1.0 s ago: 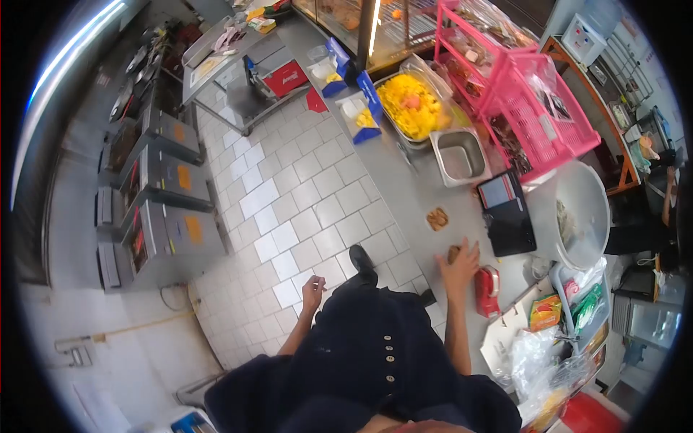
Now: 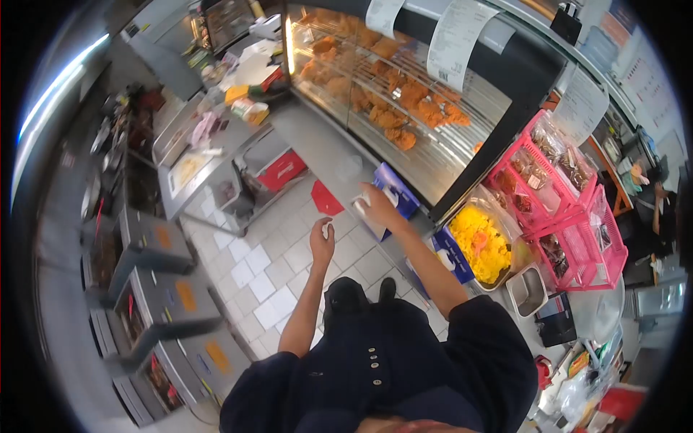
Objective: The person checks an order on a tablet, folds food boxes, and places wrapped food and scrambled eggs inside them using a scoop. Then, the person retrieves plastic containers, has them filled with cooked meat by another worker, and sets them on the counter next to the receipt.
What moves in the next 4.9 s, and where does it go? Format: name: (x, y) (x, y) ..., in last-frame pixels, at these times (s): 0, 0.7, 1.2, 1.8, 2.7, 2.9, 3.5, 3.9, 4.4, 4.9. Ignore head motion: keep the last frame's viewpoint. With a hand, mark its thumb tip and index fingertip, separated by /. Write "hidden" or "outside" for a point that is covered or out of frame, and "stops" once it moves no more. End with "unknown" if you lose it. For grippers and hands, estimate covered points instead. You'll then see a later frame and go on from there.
white paper receipt: (383, 15) (383, 15) (385, 58) (470, 325) (501, 328) stops
clear plastic lid: hidden hidden hidden (334, 182) (496, 326) (496, 350) (522, 349) (516, 347) (518, 349) hidden
clear plastic lid: hidden hidden hidden (334, 182) (496, 326) (497, 351) (528, 362) (526, 363) (529, 363) hidden
left hand: (334, 225)/(332, 219) (348, 181)/(350, 163) (345, 181)/(345, 164) (344, 181)/(341, 168) (502, 315)/(501, 315) (505, 332)/(500, 341) (517, 365)/(529, 345) (512, 355)/(522, 340) (513, 353)/(525, 349) (505, 367)/(521, 359)
right hand: (359, 201)/(361, 185) (361, 106)/(371, 99) (383, 86)/(386, 82) (471, 329)/(485, 328) (493, 347)/(515, 337) (485, 360)/(515, 344) (518, 368)/(538, 358) (515, 367)/(537, 358) (516, 364)/(535, 359) (521, 361)/(531, 358)

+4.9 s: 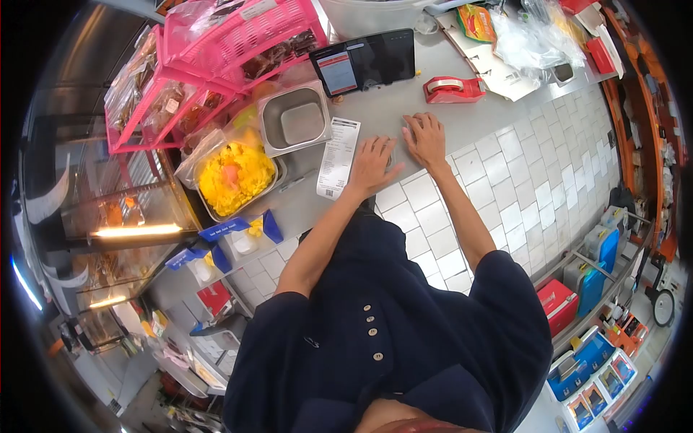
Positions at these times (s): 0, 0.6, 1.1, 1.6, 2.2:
right hand: (405, 133)/(406, 116) (405, 118)/(406, 112) (402, 115)/(402, 105) (400, 123)/(399, 111) (397, 120)/(394, 114)

